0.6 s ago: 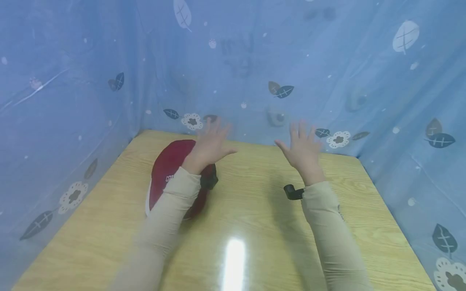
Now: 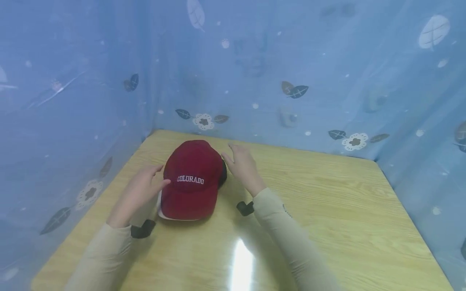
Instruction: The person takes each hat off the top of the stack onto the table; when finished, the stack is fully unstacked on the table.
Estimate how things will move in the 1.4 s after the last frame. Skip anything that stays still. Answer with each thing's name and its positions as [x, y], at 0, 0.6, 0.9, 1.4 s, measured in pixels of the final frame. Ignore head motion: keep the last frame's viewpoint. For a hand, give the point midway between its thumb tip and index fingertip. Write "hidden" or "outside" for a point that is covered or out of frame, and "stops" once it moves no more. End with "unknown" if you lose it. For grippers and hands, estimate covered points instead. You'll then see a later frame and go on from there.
red Colorado cap: [192, 178] [189, 179] [190, 179] [193, 166]
left hand: [166, 172] [163, 195] [164, 194] [165, 180]
right hand: [227, 149] [220, 166] [220, 168] [227, 152]

